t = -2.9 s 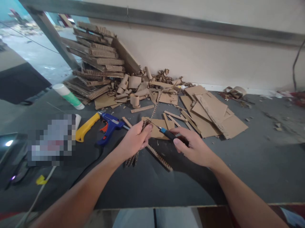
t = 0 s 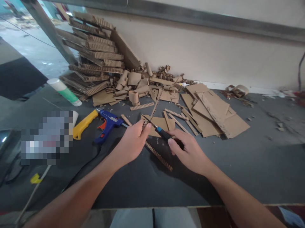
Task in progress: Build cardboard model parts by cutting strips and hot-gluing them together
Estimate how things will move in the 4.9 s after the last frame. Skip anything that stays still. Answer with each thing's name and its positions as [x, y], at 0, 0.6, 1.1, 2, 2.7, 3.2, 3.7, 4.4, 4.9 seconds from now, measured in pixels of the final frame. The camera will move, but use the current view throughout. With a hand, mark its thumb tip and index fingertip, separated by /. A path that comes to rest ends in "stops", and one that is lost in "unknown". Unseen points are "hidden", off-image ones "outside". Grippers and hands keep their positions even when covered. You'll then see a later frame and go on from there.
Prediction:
bundle of corrugated cardboard strips: [140, 132] [123, 129] [124, 129] [119, 119] [146, 129] [145, 129] [157, 129] [163, 133] [162, 133]
black and blue utility knife: [167, 136] [174, 128] [180, 131] stops
long corrugated cardboard strip: [156, 154] [156, 154] [149, 151] hidden hidden [168, 91] [221, 107] [228, 112] [228, 128]
left hand: [152, 124]/[146, 134] [128, 103]/[130, 115] [127, 104]/[131, 116] [128, 112]/[134, 119] [160, 132]/[154, 131] [165, 128]/[160, 129] [165, 128]/[161, 127] [170, 136]/[169, 135] [167, 136]/[165, 132]
right hand: [169, 139]/[165, 140] [173, 132]/[174, 124] [156, 159]/[157, 153] [192, 109]/[182, 121] [183, 108]/[169, 128] [178, 118]/[181, 83] [184, 127]/[178, 124] [178, 136]/[174, 133] [173, 140]/[175, 141]

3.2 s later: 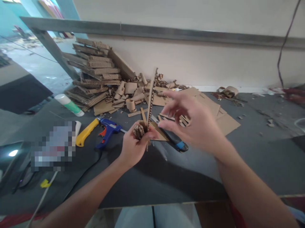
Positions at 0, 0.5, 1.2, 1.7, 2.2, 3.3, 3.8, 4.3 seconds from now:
bundle of corrugated cardboard strips: [139, 133] [151, 133] [156, 136] [155, 136] [151, 134] [152, 136] stops
long corrugated cardboard strip: [151, 103] [192, 112] [198, 117] [198, 129] [179, 111] [175, 110] [172, 111] [165, 113]
left hand: [156, 131]/[152, 132] [158, 132]/[155, 131] [162, 138]/[161, 137] [160, 139]/[158, 135] [156, 136]/[155, 130] [159, 137]/[156, 131] [162, 140]/[158, 133] [168, 145]/[155, 136]
right hand: [161, 123]/[161, 95] [172, 129]/[168, 127] [167, 138]/[164, 135] [163, 141]/[165, 142] [158, 132]/[162, 136] [160, 134]/[162, 136] [159, 136]/[162, 137] [154, 140]/[162, 141]

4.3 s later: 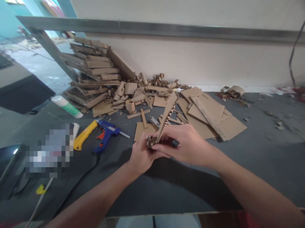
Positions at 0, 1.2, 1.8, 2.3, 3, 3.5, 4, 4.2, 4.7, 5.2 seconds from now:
bundle of corrugated cardboard strips: [151, 142] [141, 133] [142, 136] [136, 131] [128, 125] [134, 127] [136, 130] [136, 129] [141, 131] [148, 136]
black and blue utility knife: [171, 138] [171, 138] [171, 138] [171, 138] [183, 139] [183, 132] stops
long corrugated cardboard strip: [166, 117] [144, 108] [147, 110] [134, 103] [123, 102] [133, 105] [138, 107] [138, 106] [145, 110] [158, 114]
left hand: [169, 151]/[155, 141] [156, 134]/[149, 137] [158, 137]/[150, 141] [153, 131]/[143, 133] [142, 122]/[137, 127] [148, 127]/[140, 129] [150, 129]/[143, 131] [150, 130]/[143, 132] [154, 134]/[146, 134] [159, 142]/[155, 140]

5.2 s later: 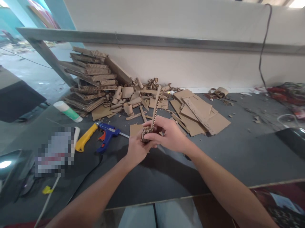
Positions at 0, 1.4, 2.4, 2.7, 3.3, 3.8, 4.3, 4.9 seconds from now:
bundle of corrugated cardboard strips: [147, 134] [149, 134] [154, 133] [156, 139] [131, 155] [129, 155] [130, 157] [130, 158]
black and blue utility knife: [184, 152] [184, 152] [184, 152] [184, 152] [184, 140] [189, 158] [172, 168] [171, 171]
long corrugated cardboard strip: [154, 114] [161, 115] [169, 114] [169, 122] [154, 143] [152, 144] stops
left hand: [157, 139]/[153, 137] [155, 139]/[154, 140] [157, 140]/[153, 122] [153, 146]/[156, 132] [143, 153]/[147, 140] [149, 149]/[150, 144] [149, 150]/[151, 148] [149, 149]/[151, 148]
right hand: [146, 135]/[152, 135] [145, 137]/[151, 143] [153, 128]/[157, 134] [153, 135]/[154, 140] [181, 143]/[183, 135] [188, 160]/[187, 151] [174, 171]/[171, 163] [173, 173]/[168, 163]

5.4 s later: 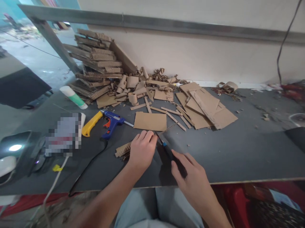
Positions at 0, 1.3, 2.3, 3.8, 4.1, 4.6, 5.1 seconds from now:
black and blue utility knife: [173, 158] [173, 158] [165, 152] [170, 159] [168, 155] [165, 150] [171, 157]
right hand: [174, 162]/[170, 152] [174, 163]/[171, 153] [167, 157]/[168, 151] [172, 165]/[173, 157] [171, 162]/[171, 155] [170, 157]/[168, 151] [177, 167]/[174, 159]

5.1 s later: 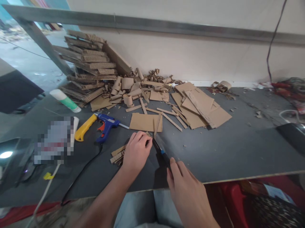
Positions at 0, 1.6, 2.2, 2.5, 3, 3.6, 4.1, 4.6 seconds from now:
bundle of corrugated cardboard strips: [129, 149] [146, 146] [143, 145] stops
black and blue utility knife: [166, 160] [203, 142] stops
flat rectangular cardboard panel: [146, 122] [146, 122] [148, 123] [148, 123] [155, 105] [159, 107] stops
left hand: [149, 139]/[150, 143] [145, 150]/[149, 144] [137, 130]/[140, 113] [138, 123]/[140, 114] [145, 108]/[142, 111] [151, 117]/[149, 119] [149, 118]/[147, 121] [150, 120]/[149, 121]
right hand: [173, 169]/[170, 161] [153, 129]/[157, 126] [168, 120]/[167, 118] [162, 119]/[162, 114] [163, 113]/[165, 110] [164, 112]/[164, 115] [164, 112]/[163, 114] [160, 116]/[161, 112]

